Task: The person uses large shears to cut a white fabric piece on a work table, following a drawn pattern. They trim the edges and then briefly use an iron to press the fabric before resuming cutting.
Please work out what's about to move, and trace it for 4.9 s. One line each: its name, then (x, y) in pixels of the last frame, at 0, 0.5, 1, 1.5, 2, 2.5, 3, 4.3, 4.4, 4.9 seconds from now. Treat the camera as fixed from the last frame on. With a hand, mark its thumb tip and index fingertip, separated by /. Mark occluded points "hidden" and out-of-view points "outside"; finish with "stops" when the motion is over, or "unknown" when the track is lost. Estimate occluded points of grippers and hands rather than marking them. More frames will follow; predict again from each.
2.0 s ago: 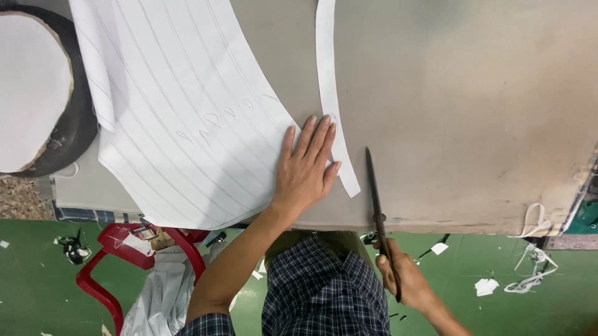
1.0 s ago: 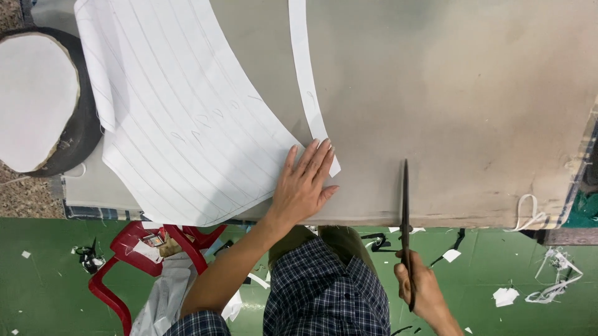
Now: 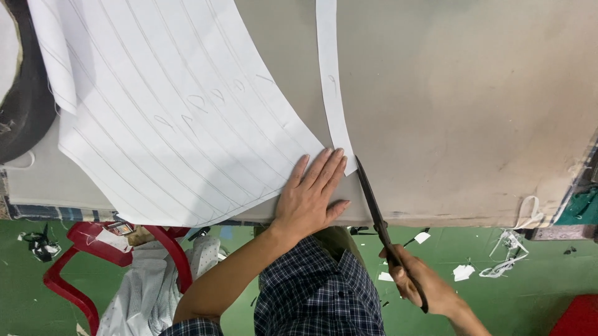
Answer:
large black shears: (381, 228) (385, 249) (374, 232) stops
right hand: (391, 269)/(377, 260) (396, 288)/(382, 274) (380, 274)/(369, 265) (376, 271)/(370, 266) (377, 270)/(371, 265) stops

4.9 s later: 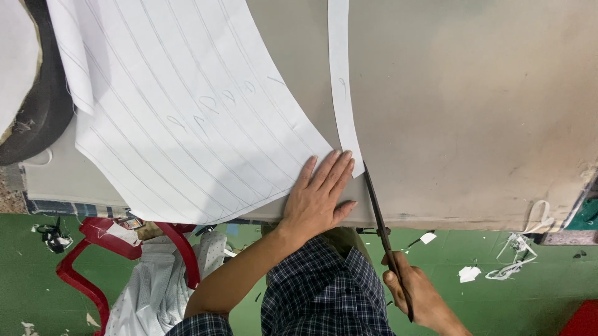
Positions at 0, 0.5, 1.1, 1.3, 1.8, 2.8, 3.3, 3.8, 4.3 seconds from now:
large black shears: (384, 233) (383, 232) (384, 235) (396, 232) (409, 233) (487, 173) (413, 197) (432, 200) (420, 223)
narrow curved white fabric strip: (339, 58) (339, 58) (339, 58) (339, 58) (339, 58) (439, 246) (388, 181) (388, 158) (368, 138)
left hand: (359, 202)/(354, 160) (359, 203)/(354, 160) (358, 203)/(353, 160) (359, 205)/(355, 162) (367, 175)/(375, 137) (498, 186)/(485, 205) (408, 105)/(401, 122) (386, 108)/(370, 71) (372, 142)/(356, 96)
right hand: (385, 274)/(380, 270) (386, 273)/(379, 268) (388, 274)/(380, 270) (397, 272)/(387, 264) (397, 267)/(382, 259) (433, 251)/(454, 208) (400, 246)/(403, 231) (424, 244)/(420, 230) (431, 263)/(423, 244)

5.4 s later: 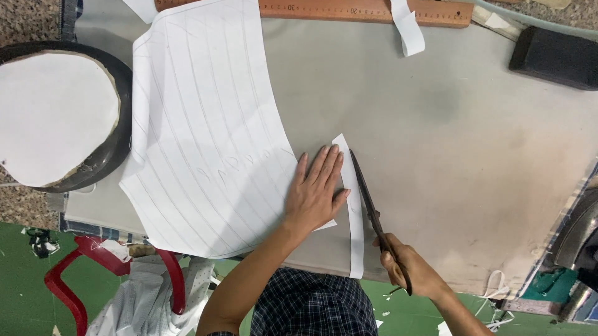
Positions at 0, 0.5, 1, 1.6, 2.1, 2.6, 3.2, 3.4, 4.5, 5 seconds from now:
large black shears: (374, 217) (373, 212) (372, 214) (405, 230) (397, 276) (374, 257) (365, 236) (365, 236) (401, 238) (439, 261)
narrow curved white fabric strip: (355, 205) (355, 205) (355, 205) (355, 205) (355, 205) (355, 205) (355, 205) (355, 205) (341, 166) (338, 167)
left hand: (351, 190)/(343, 153) (351, 190)/(342, 153) (350, 189)/(342, 153) (347, 172)/(338, 136) (348, 191)/(345, 162) (348, 176)/(350, 152) (346, 176)/(349, 150) (346, 176)/(349, 150) (338, 142)/(337, 111) (350, 236)/(363, 223)
right hand: (381, 253)/(372, 251) (377, 250)/(373, 247) (377, 250)/(372, 250) (403, 268)/(394, 263) (404, 316)/(398, 307) (386, 293)/(367, 282) (364, 272)/(357, 266) (364, 273)/(357, 263) (388, 274)/(383, 266) (421, 292)/(423, 281)

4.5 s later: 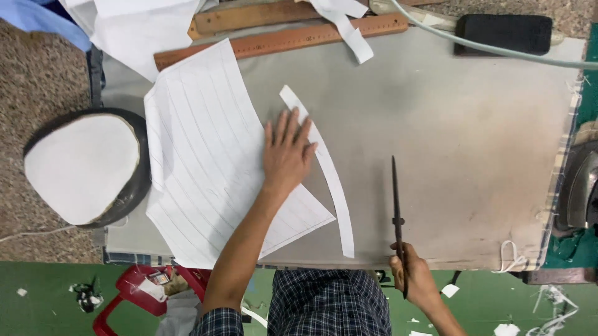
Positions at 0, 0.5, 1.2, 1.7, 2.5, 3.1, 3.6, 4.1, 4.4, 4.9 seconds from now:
large black shears: (398, 222) (440, 238) (465, 231) (522, 219) (544, 232) (437, 224) (463, 243) (482, 234) (425, 250) (394, 279)
narrow curved white fabric strip: (327, 166) (331, 170) (381, 213) (393, 259) (389, 275) (337, 207) (306, 145) stops
left hand: (316, 144)/(309, 119) (347, 226)/(355, 212) (401, 232)/(397, 238) (425, 282)/(421, 280) (392, 314)/(380, 310) (308, 198)/(304, 188) (384, 170)/(378, 135) (424, 286)/(420, 259) (370, 244)/(358, 203) (359, 286)/(358, 246)
right hand: (392, 257)/(389, 252) (428, 270)/(431, 261) (427, 268)/(435, 253) (425, 270)/(456, 245) (446, 273)/(480, 252) (393, 257)/(409, 245) (438, 274)/(441, 267) (464, 269)/(464, 260) (414, 284)/(412, 277) (384, 315)/(384, 306)

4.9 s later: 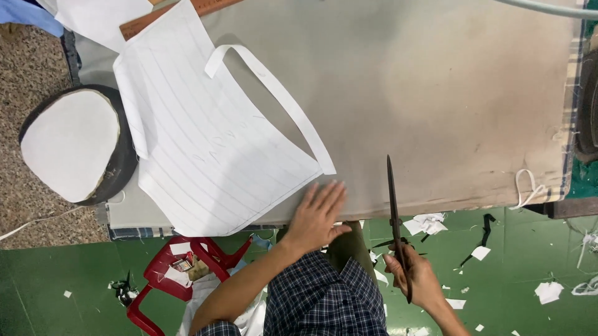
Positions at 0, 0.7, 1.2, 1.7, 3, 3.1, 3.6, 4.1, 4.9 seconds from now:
large black shears: (395, 223) (391, 236) (389, 240) (384, 245) (360, 229) (360, 229) (363, 234) (358, 228) (360, 229)
left hand: (353, 230)/(349, 191) (357, 209)/(343, 168) (357, 243)/(362, 207) (347, 212)/(338, 173) (337, 202)/(325, 164) stops
right hand: (386, 260)/(388, 252) (385, 272)/(387, 263) (385, 278)/(387, 268) (381, 284)/(384, 279) (359, 263)/(358, 257) (360, 262)/(358, 257) (364, 266)/(359, 264) (357, 261)/(357, 257) (359, 258)/(359, 258)

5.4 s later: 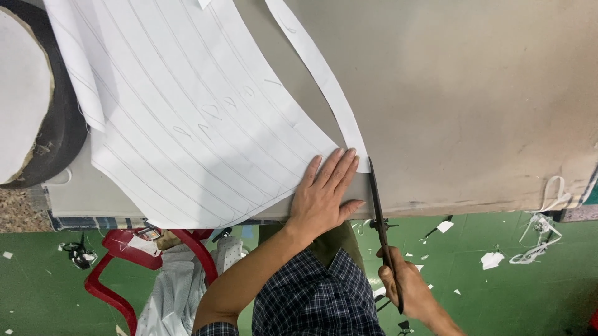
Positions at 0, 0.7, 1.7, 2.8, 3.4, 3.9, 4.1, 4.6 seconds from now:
large black shears: (381, 228) (381, 226) (385, 224) (383, 223) (443, 210) (479, 129) (447, 148) (418, 216)
left hand: (366, 202)/(358, 157) (365, 202)/(359, 157) (365, 201)/(359, 157) (365, 201)/(359, 157) (371, 206)/(365, 162) (362, 172)/(346, 137) (371, 146)/(353, 105) (331, 110)/(316, 70)
right hand: (383, 267)/(374, 260) (383, 267)/(376, 262) (387, 264)/(381, 259) (385, 262)/(380, 260) (425, 249)/(435, 234) (471, 180)/(481, 154) (455, 196)/(449, 177) (437, 253)/(421, 240)

